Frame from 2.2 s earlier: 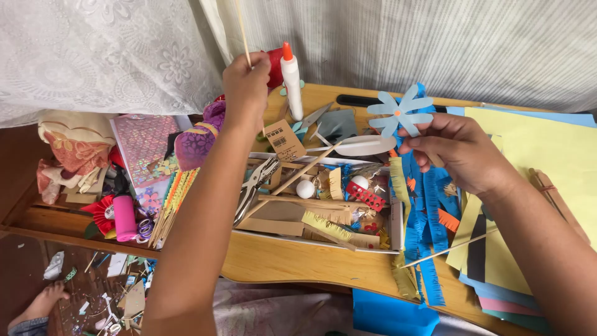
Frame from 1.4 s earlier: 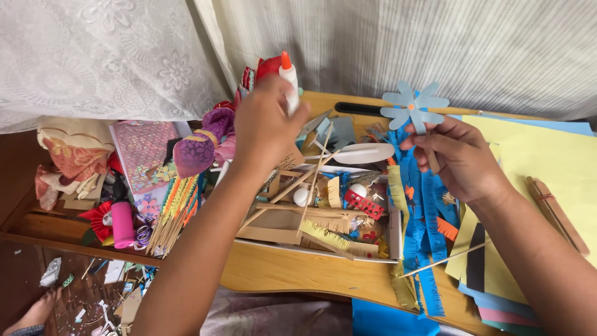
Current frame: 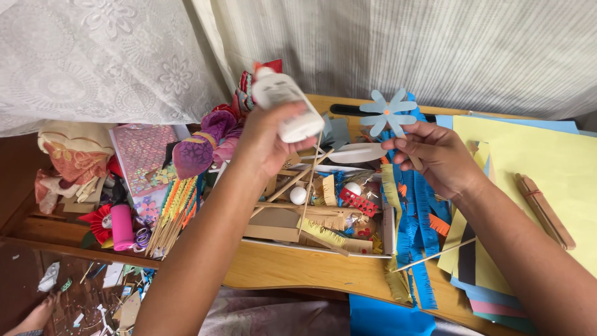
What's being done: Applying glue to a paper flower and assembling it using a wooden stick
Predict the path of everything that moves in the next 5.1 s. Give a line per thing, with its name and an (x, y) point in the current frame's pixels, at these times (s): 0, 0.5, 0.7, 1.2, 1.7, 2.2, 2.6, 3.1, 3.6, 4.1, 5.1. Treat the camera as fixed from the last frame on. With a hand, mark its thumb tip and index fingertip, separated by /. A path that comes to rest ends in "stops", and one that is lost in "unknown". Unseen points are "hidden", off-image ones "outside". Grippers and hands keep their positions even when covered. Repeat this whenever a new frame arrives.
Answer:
white glue bottle with orange tip: (285, 105) (288, 76) (274, 76) (295, 81) (320, 88) (321, 90) (321, 92) (320, 92) (291, 97) (301, 94) (274, 107)
blue paper flower on a craft stick: (387, 113) (385, 120) (378, 125) (357, 152) stops
left hand: (305, 102)/(298, 98) (289, 107)/(271, 83) (272, 83)/(259, 62) (300, 81)/(292, 70) (340, 98)/(317, 72) (337, 100)/(317, 79) (338, 101)/(316, 77) (337, 102)/(314, 78) (300, 91)/(280, 86) (320, 102)/(289, 78) (292, 112)/(262, 92)
right hand: (398, 143)/(394, 132) (400, 138)/(393, 138) (394, 142)/(384, 145) (380, 166)/(369, 147) (377, 168)/(367, 142) (376, 167)/(366, 143) (375, 169)/(366, 145) (376, 168)/(366, 143) stops

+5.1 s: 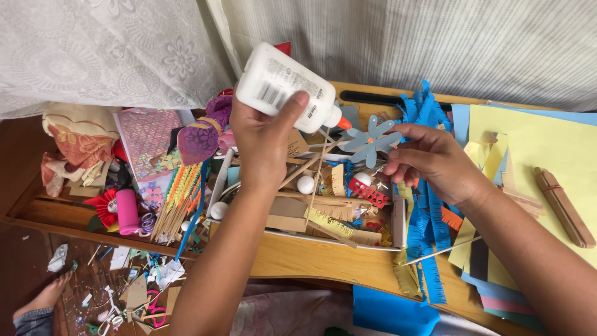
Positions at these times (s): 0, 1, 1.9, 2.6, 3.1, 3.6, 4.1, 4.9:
white glue bottle with orange tip: (287, 90) (289, 100) (294, 126) (318, 123) hidden hidden hidden hidden
blue paper flower on a craft stick: (370, 141) (374, 137) (376, 135) (376, 135) (379, 135) (390, 130) (392, 129) (375, 138)
left hand: (307, 95)/(275, 73) (311, 112)/(281, 87) (314, 130)/(281, 103) (320, 130)/(287, 102) (345, 139)/(314, 108) (358, 119)/(328, 91) (366, 122)/(336, 95) (368, 108)/(337, 79)
right hand: (393, 155)/(383, 133) (396, 152)/(386, 132) (397, 150)/(387, 133) (399, 150)/(388, 133) (405, 151)/(394, 131) (405, 151)/(410, 98) (400, 154)/(410, 98) (399, 157)/(404, 100)

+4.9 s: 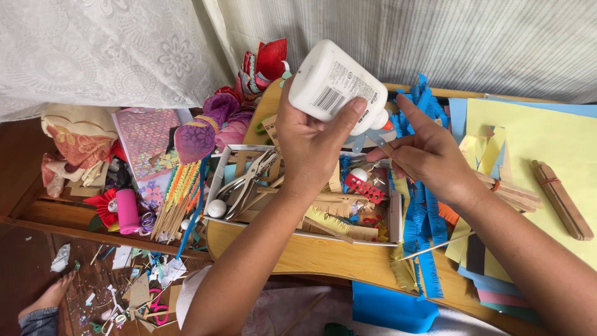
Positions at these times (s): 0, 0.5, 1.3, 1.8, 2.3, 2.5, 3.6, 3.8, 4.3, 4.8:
white glue bottle with orange tip: hidden (256, 72) (262, 60) (296, 56) (287, 57) (286, 75) stops
blue paper flower on a craft stick: (369, 133) (371, 109) (397, 86) (402, 85) stops
thin wooden skewer: (315, 166) (315, 166) (315, 166) (315, 166) (315, 166) (315, 166) (317, 163) (318, 165) (301, 108) (357, 174)
left hand: (360, 103)/(328, 74) (266, 75)/(247, 54) (284, 102)/(280, 88) (293, 90)/(295, 86) (288, 88)/(298, 88) (300, 92)/(330, 74) (325, 155)/(308, 169) (323, 142)/(302, 153) (307, 101)/(303, 102) (367, 195)/(364, 192)
right hand: (394, 152)/(399, 95) (391, 143)/(395, 104) (402, 130)/(401, 124) (402, 132)/(405, 123) (402, 133)/(405, 125) (400, 132)/(403, 124) (402, 134)/(398, 123) (400, 134)/(395, 123) (403, 132)/(398, 121) (399, 132)/(403, 124)

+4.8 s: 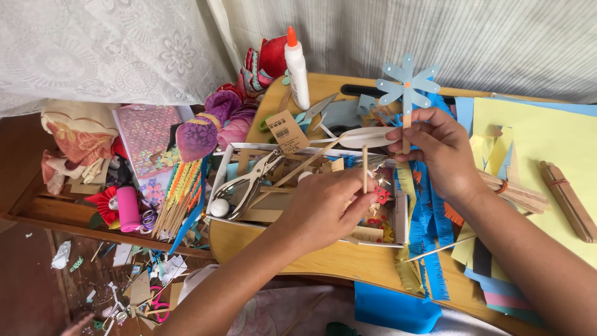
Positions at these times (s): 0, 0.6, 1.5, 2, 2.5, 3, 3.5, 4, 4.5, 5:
blue paper flower on a craft stick: (408, 85) (418, 94) (409, 156) (409, 157) (407, 160) (412, 157) (411, 158) (413, 158) (410, 162) (409, 163)
thin wooden skewer: (365, 173) (319, 159) (309, 180) (311, 183) (295, 182) (340, 177) (349, 184) (293, 118) (296, 143) (299, 139)
left hand: (373, 194)/(370, 191) (361, 198)/(358, 195) (364, 160)/(369, 151) (365, 160)/(367, 152) (356, 162)/(361, 154) (372, 207)/(372, 204) (377, 212)/(376, 208) (365, 132)/(365, 134) (354, 142)/(362, 138) (358, 141)/(363, 138)
right hand: (405, 130)/(409, 123) (427, 143)/(422, 134) (426, 197)/(419, 188) (426, 197)/(420, 188) (425, 199)/(419, 190) (426, 197)/(423, 187) (426, 197)/(421, 187) (428, 201)/(421, 188) stops

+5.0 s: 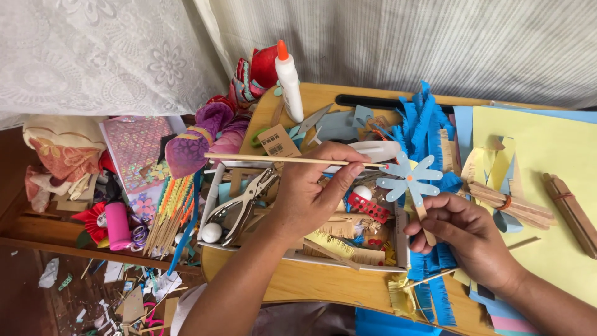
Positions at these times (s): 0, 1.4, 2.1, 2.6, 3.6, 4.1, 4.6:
thin wooden skewer: (294, 160) (298, 166) (375, 185) (381, 191) (302, 154) stops
left hand: (357, 165)/(362, 161) (361, 170)/(366, 166) (383, 227)/(378, 231) (384, 233)/(384, 231) (362, 171)/(364, 173) stops

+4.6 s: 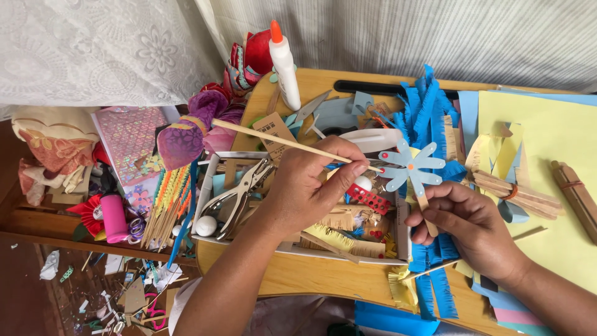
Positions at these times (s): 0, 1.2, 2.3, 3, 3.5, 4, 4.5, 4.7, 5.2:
thin wooden skewer: (297, 146) (375, 184) (311, 205) (287, 192) (380, 192) (365, 183) (321, 204) (332, 207) (350, 238)
left hand: (362, 163)/(364, 164) (378, 226)/(373, 229) (379, 167)/(378, 162) (368, 170)/(373, 160) (386, 228)/(383, 230) (387, 219)/(379, 224) (388, 187)/(390, 182) (388, 192)/(383, 191) (388, 193)/(381, 197)

